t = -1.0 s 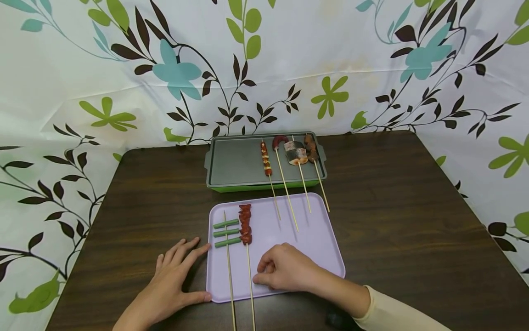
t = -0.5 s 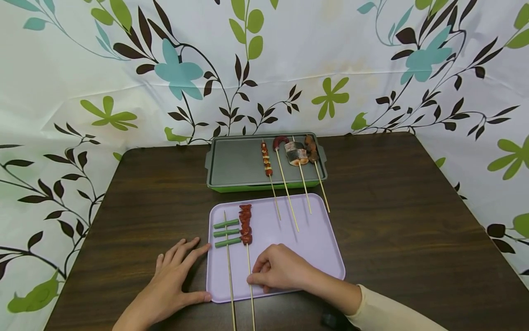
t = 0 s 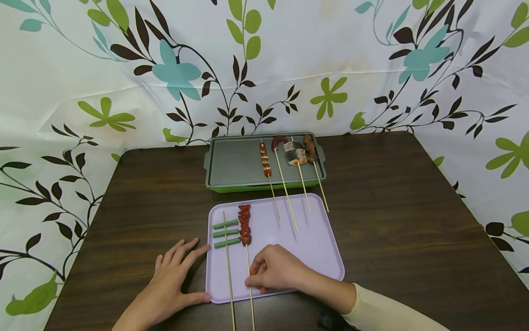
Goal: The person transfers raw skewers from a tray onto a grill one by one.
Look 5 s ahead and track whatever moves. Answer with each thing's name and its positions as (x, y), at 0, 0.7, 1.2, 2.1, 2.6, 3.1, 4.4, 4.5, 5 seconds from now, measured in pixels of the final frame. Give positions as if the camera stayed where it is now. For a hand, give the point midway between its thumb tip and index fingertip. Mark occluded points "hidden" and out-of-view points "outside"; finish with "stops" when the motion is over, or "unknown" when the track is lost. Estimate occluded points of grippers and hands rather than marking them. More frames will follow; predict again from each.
red meat skewer: (246, 243) (249, 243) (251, 243) (252, 241) (250, 228) (248, 219) (256, 172) stops
right hand: (245, 288) (254, 287) (260, 285) (260, 285) (257, 271) (257, 261) (256, 201) (255, 199) (251, 197)

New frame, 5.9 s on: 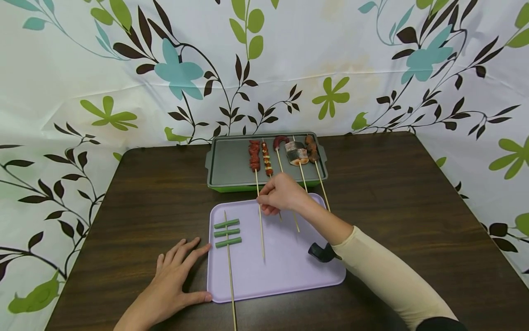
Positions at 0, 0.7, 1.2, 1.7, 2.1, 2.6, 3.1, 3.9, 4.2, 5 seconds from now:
green vegetable skewer: (228, 244) (228, 244) (228, 244) (228, 244) (228, 244) (229, 244) (231, 243) (231, 245) (229, 241) (234, 201)
right hand: (255, 203) (258, 220) (242, 263) (233, 287) (232, 287) (231, 288) (242, 286) (246, 288) (246, 286) (239, 238)

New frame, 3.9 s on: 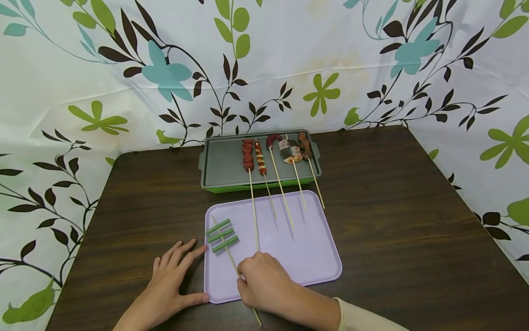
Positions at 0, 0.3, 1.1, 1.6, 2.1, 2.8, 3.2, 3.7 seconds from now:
green vegetable skewer: (226, 246) (223, 242) (227, 201) (236, 171) (229, 168) (229, 165) (228, 164) hidden
right hand: (241, 288) (241, 285) (232, 238) (235, 202) (228, 195) (228, 191) (228, 190) unknown

